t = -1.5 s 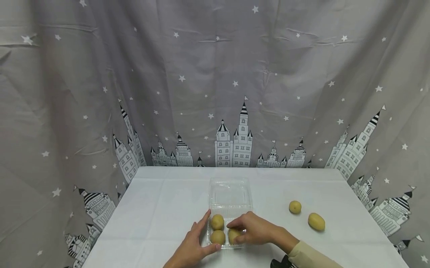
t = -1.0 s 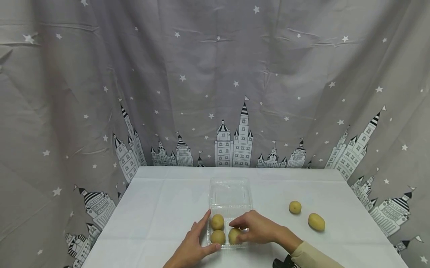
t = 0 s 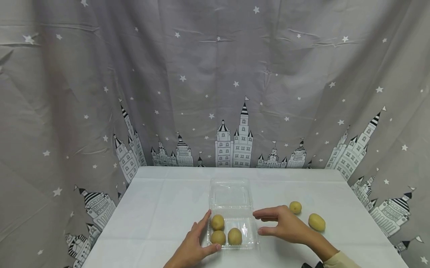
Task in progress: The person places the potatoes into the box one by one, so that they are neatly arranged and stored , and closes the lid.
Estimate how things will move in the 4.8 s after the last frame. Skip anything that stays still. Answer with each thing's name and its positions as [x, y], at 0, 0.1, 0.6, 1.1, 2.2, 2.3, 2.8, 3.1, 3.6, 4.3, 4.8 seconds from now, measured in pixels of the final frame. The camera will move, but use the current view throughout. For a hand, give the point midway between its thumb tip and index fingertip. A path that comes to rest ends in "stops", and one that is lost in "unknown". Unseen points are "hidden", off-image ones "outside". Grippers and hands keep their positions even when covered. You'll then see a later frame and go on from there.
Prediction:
oval yellow potato: [317, 222] [317, 222] [317, 222] [317, 222] [317, 222] [317, 222] [317, 222] [317, 222] [317, 222] [318, 222] [306, 217]
right hand: [247, 222] [252, 221] [277, 219] [298, 222] [317, 226] [318, 226] [314, 223] [312, 222] [310, 221] [310, 219] [299, 214]

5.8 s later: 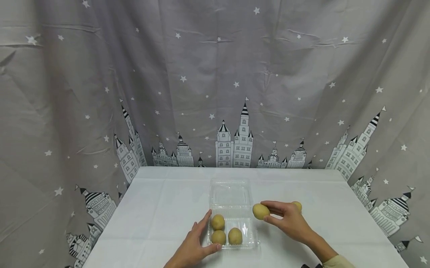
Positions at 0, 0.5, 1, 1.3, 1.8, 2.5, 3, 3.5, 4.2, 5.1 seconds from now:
oval yellow potato: [261, 211] [245, 217] [236, 218] [234, 220] [232, 221] stops
right hand: [253, 209] [236, 214] [227, 216] [224, 217] [223, 221] [224, 222] [231, 216] [248, 215] [276, 218] [297, 216]

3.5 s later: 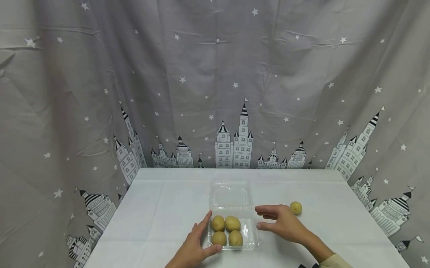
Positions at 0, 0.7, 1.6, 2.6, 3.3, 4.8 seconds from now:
small round yellow potato: [296, 208] [296, 208] [296, 208] [295, 208] [294, 209] [256, 224]
right hand: [248, 216] [277, 219] [297, 217] [291, 207] [284, 205] [246, 222]

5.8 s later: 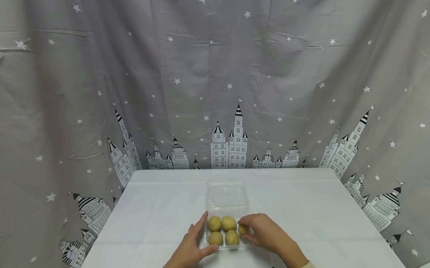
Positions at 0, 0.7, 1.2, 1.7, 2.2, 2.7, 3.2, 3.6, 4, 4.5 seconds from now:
right hand: [233, 230] [232, 233] [228, 226] [242, 205] [251, 193] [248, 188] [243, 191] [243, 188] stops

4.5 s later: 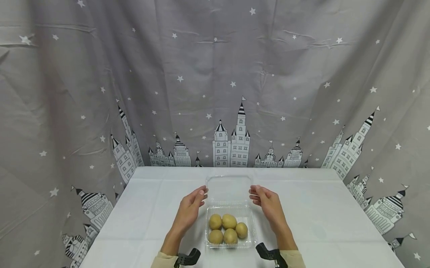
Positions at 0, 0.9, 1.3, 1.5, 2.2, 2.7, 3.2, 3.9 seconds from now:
clear plastic box with hinged lid: [229, 213] [230, 222] [230, 225] stops
left hand: [197, 188] [196, 198] [200, 209] [200, 216] [198, 228] [200, 236] stops
right hand: [246, 186] [249, 196] [246, 207] [243, 214] [243, 220] [246, 226] [247, 242] [247, 243]

